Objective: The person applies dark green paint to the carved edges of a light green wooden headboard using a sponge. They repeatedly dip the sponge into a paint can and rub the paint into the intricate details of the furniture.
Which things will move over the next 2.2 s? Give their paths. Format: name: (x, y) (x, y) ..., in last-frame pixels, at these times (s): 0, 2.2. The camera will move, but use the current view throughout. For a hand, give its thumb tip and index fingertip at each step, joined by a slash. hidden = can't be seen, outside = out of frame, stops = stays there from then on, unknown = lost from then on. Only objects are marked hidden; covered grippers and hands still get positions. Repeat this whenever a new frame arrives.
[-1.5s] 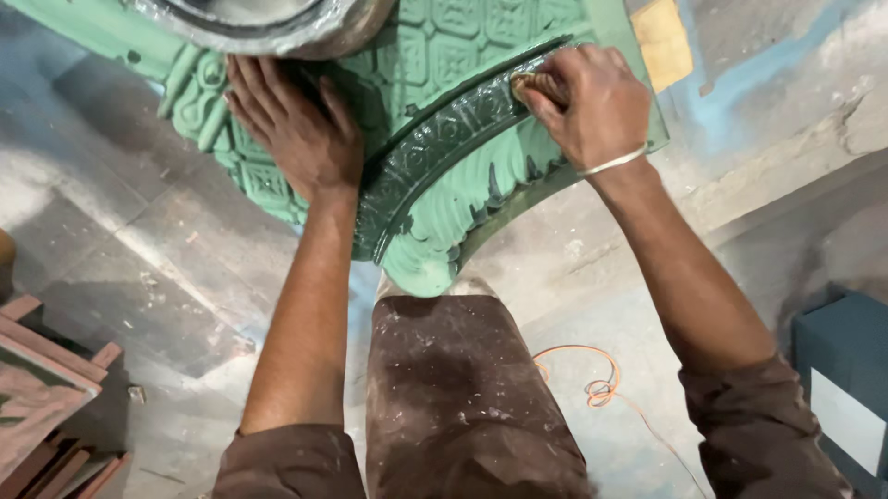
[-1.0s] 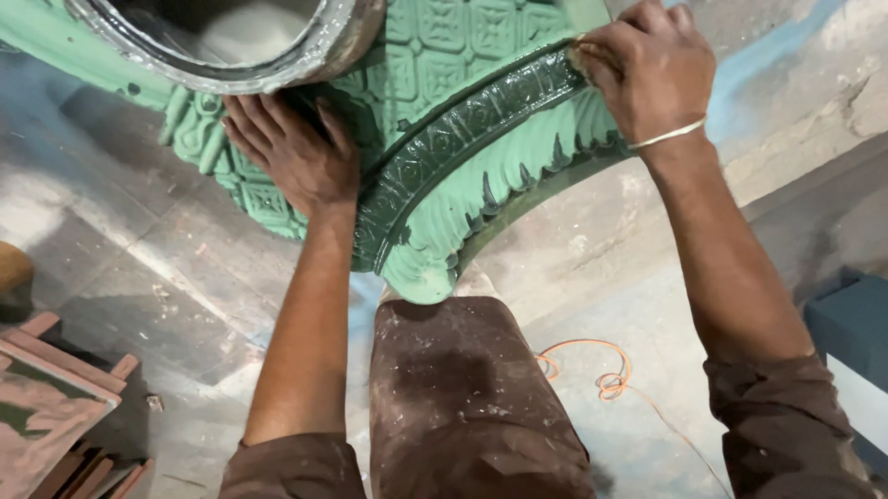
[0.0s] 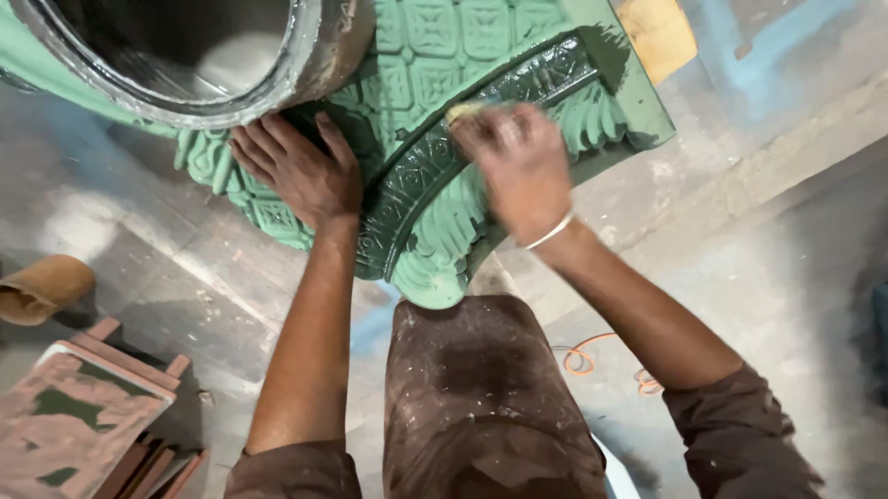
paint-soaked yellow and green sponge: (468, 118) outside
left hand: (315, 112)/(258, 106) (296, 133)/(246, 80)
right hand: (498, 144)/(464, 120) outside

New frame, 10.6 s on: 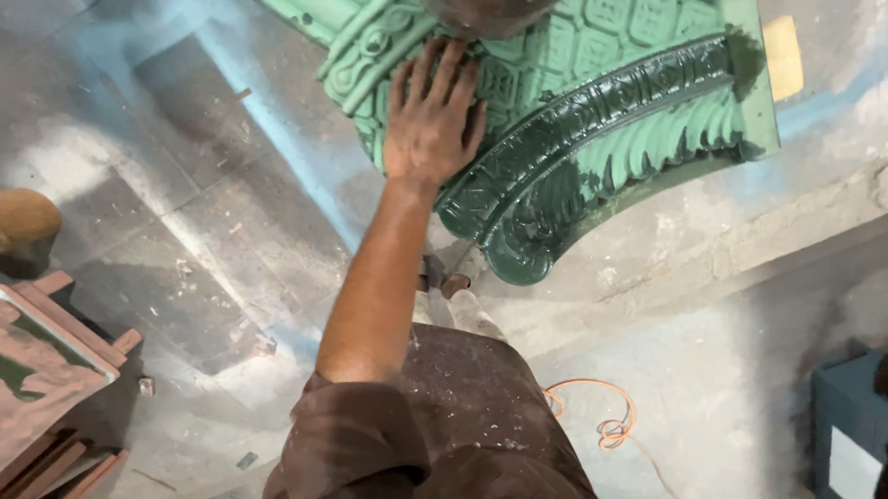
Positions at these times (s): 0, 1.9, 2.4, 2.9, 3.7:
paint-soaked yellow and green sponge: hidden (609, 171) (630, 185) (621, 176) (632, 151)
right hand: (571, 42)/(587, 8) (613, 164)/(644, 156) (614, 181)/(634, 171) (625, 182)/(652, 168) (637, 161)/(652, 148)

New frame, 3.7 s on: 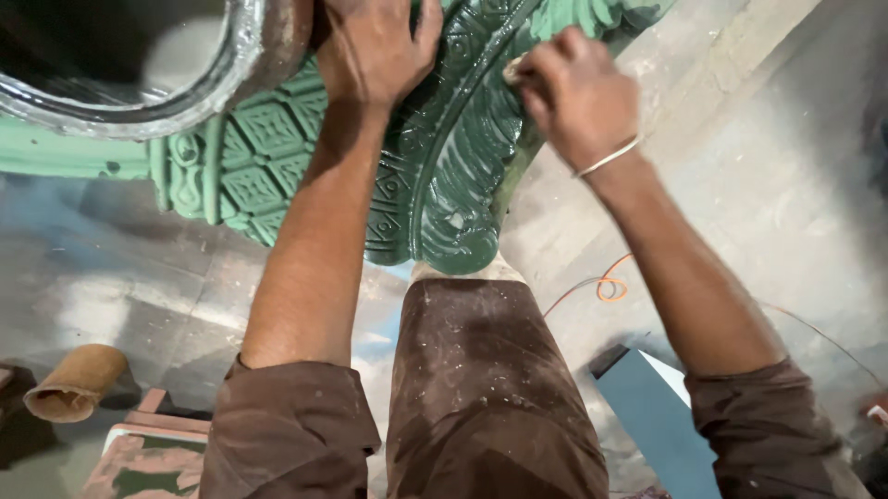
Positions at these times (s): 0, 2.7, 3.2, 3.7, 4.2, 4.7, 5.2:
paint-soaked yellow and green sponge: (520, 72) (578, 18) (671, 32) (644, 50) (618, 66) (594, 81) (608, 46)
right hand: (533, 78)/(539, 56) (603, 27)/(604, 16) (645, 57)/(673, 1) unknown

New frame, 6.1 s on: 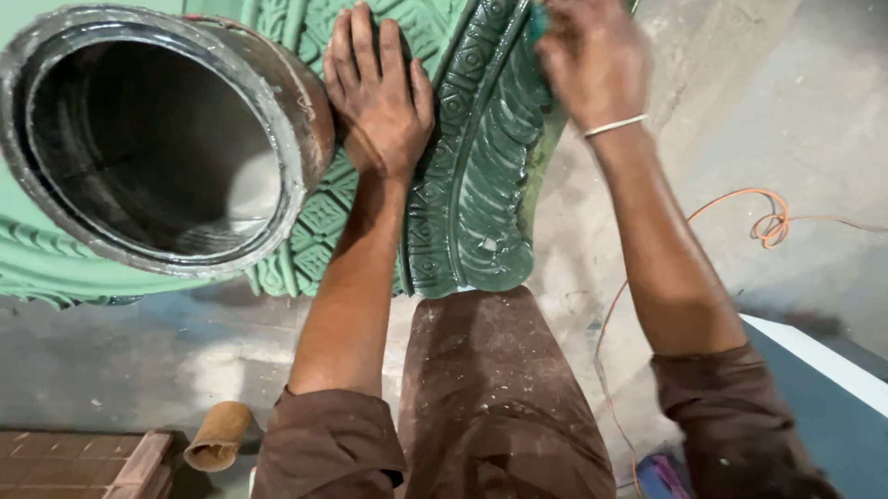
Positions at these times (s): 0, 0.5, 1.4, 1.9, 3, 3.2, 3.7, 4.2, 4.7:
paint-soaked yellow and green sponge: (542, 25) (517, 85) (525, 120) (524, 123) (463, 213) (485, 237) (504, 228) (446, 215) (500, 213)
left hand: (411, 63)/(382, 22) (410, 64)/(380, 19) (408, 55)/(378, 19) (403, 174)/(392, 139) (393, 194)/(377, 158) (395, 184)/(371, 150) (392, 179)/(361, 144) (391, 170)/(372, 144) (389, 171)/(368, 144)
right hand: (551, 45)/(556, 10) (506, 110)/(514, 72) (514, 143)/(515, 107) (514, 120)/(526, 86) (474, 219)/(481, 192) (490, 239)/(487, 216) (482, 227)/(482, 194) (461, 240)/(459, 211) (481, 244)/(485, 197)

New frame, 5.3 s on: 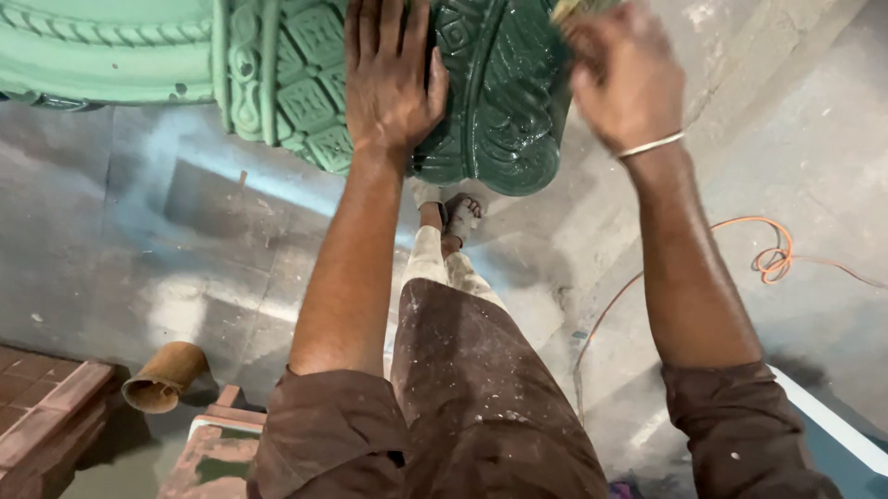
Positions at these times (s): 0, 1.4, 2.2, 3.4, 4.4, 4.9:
paint-soaked yellow and green sponge: (577, 30) (505, 30) outside hidden (483, 28) outside
left hand: (435, 54)/outside (435, 55)/(412, 0) (429, 73)/(410, 15) (283, 141)/(280, 109) (355, 105)/(344, 67) (400, 56)/(373, 4)
right hand: (573, 79)/(569, 34) (517, 50)/outside outside outside (485, 28)/outside (533, 4)/outside

